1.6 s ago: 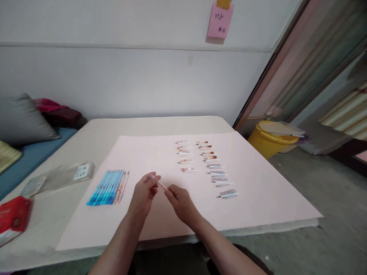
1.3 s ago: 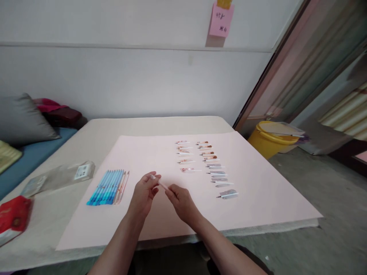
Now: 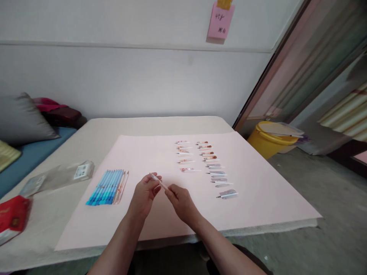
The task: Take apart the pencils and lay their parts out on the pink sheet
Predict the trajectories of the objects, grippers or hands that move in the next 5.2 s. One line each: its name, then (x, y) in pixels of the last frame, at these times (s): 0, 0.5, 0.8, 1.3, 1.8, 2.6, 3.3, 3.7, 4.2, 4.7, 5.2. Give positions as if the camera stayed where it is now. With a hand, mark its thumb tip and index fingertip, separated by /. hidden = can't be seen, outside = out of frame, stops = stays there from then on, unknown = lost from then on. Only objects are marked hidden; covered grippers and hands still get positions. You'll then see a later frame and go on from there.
pink patterned pencil: (162, 184) (161, 184) (160, 182) (160, 180) (164, 185) (164, 184) (170, 183) (169, 186) (168, 188) (170, 188) (172, 187)
left hand: (159, 180)/(156, 174) (158, 179)/(157, 174) (153, 177)/(151, 174) (145, 175)/(144, 174) (161, 181)/(159, 179) (161, 181)/(159, 179) (166, 184)/(165, 182) (174, 190)/(174, 187) (174, 192)/(173, 188) (175, 192)/(175, 189) (178, 196)/(177, 189)
right hand: (167, 190)/(170, 198) (168, 189)/(170, 197) (171, 190)/(169, 190) (178, 184)/(177, 183) (172, 184)/(171, 183) (171, 186)/(171, 185) (176, 186)/(173, 183) (174, 189)/(172, 185) (170, 186)/(169, 186) (170, 187)/(167, 186) (176, 189)/(172, 185)

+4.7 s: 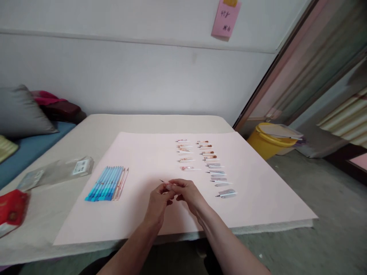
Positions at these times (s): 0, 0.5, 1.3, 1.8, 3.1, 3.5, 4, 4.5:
pink patterned pencil: (170, 186) (172, 185) (188, 177) (189, 176) (189, 175) (189, 174) (187, 174) (186, 174)
right hand: (171, 185)/(168, 184) (176, 187)/(173, 183) (189, 175)/(188, 176) (195, 177)/(190, 177) (198, 176)/(195, 174) (197, 176)/(195, 174) (193, 179)/(191, 173) (190, 179)/(188, 173)

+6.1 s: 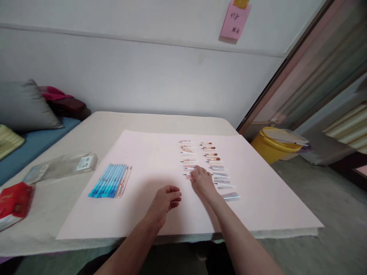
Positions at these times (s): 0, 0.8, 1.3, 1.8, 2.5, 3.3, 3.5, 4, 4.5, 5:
pink patterned pencil: (126, 182) (126, 182) (126, 182) (137, 176) (199, 181) (176, 186) stops
left hand: (181, 193)/(180, 191) (177, 188)/(177, 187) (148, 186)/(142, 179) (139, 181)/(142, 177) (173, 187)/(171, 173) (163, 177)/(163, 176) (164, 177)/(163, 179) (165, 178)/(163, 172) stops
right hand: (194, 178)/(192, 175) (188, 182)/(187, 175) (185, 188)/(183, 183) (184, 189)/(182, 185) (171, 188)/(166, 184) (169, 188)/(172, 197) (170, 189)/(171, 196) (172, 188)/(174, 195) stops

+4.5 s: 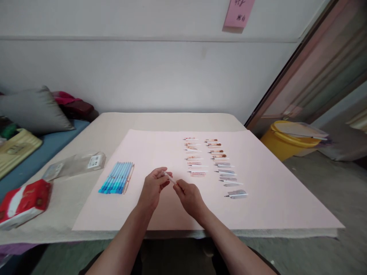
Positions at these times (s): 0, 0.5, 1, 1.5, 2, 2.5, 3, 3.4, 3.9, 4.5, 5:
pink patterned pencil: (171, 180) (171, 179) (171, 179) (172, 178) (172, 179) (172, 179) (177, 179) (180, 174) (185, 172) (186, 171) (182, 175)
left hand: (168, 175)/(167, 168) (170, 176)/(168, 168) (170, 175)/(168, 169) (170, 176)/(169, 169) (170, 176)/(168, 170) (167, 174)/(166, 169) (164, 171)/(163, 171) (162, 171)/(161, 170) (160, 170)/(159, 170) (161, 171)/(160, 171) (175, 178)/(174, 177)
right hand: (176, 185)/(178, 192) (177, 186)/(177, 191) (177, 186)/(178, 191) (178, 185)/(179, 190) (178, 186)/(180, 191) (177, 183)/(178, 188) (183, 179)/(184, 178) (188, 176)/(190, 175) (194, 172)/(194, 171) (196, 169)/(196, 172) (190, 173)/(189, 174)

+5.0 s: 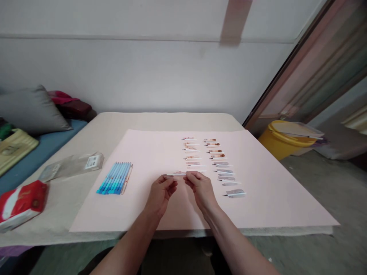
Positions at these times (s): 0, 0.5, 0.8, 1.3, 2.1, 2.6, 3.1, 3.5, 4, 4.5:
pink patterned pencil: (179, 175) (177, 176) (179, 179) (177, 181) (198, 182) (198, 182) (197, 184) (200, 184) (203, 184) (203, 184)
peach patterned pencil: (127, 178) (127, 178) (127, 178) (127, 178) (127, 178) (127, 178) (127, 178) (127, 178) (142, 171) (170, 174)
left hand: (173, 178)/(172, 177) (170, 176)/(169, 176) (177, 181)/(176, 180) (177, 181)/(176, 180) (169, 179)/(168, 177) (170, 180)/(168, 178) (170, 180)/(169, 179) (154, 180)/(152, 174) (152, 177)/(151, 172) (172, 177)/(168, 164)
right hand: (188, 173)/(187, 174) (186, 174)/(185, 175) (186, 176)/(186, 173) (180, 183)/(178, 179) (204, 183)/(200, 179) (204, 181)/(200, 179) (208, 185)/(205, 186) (188, 189)/(188, 190) (187, 188)/(187, 190) (178, 186)/(175, 183)

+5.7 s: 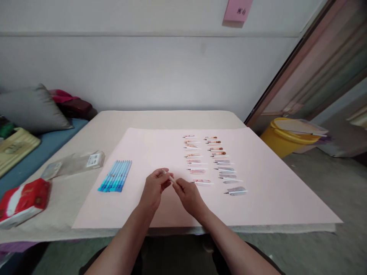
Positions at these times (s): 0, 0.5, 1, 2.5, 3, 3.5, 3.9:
peach patterned pencil: (173, 181) (173, 181) (173, 177) (177, 175) (184, 173) (187, 173) (188, 173)
left hand: (169, 173)/(168, 170) (168, 172)/(168, 170) (165, 172)/(163, 166) (170, 173)/(168, 171) (159, 167)/(159, 170) (155, 168)/(155, 169) (153, 168)/(154, 169)
right hand: (175, 183)/(179, 192) (176, 184)/(181, 192) (181, 176)/(178, 182) (185, 178)/(184, 176) (190, 175)/(191, 173) (194, 173)/(196, 170) (194, 173)/(196, 170)

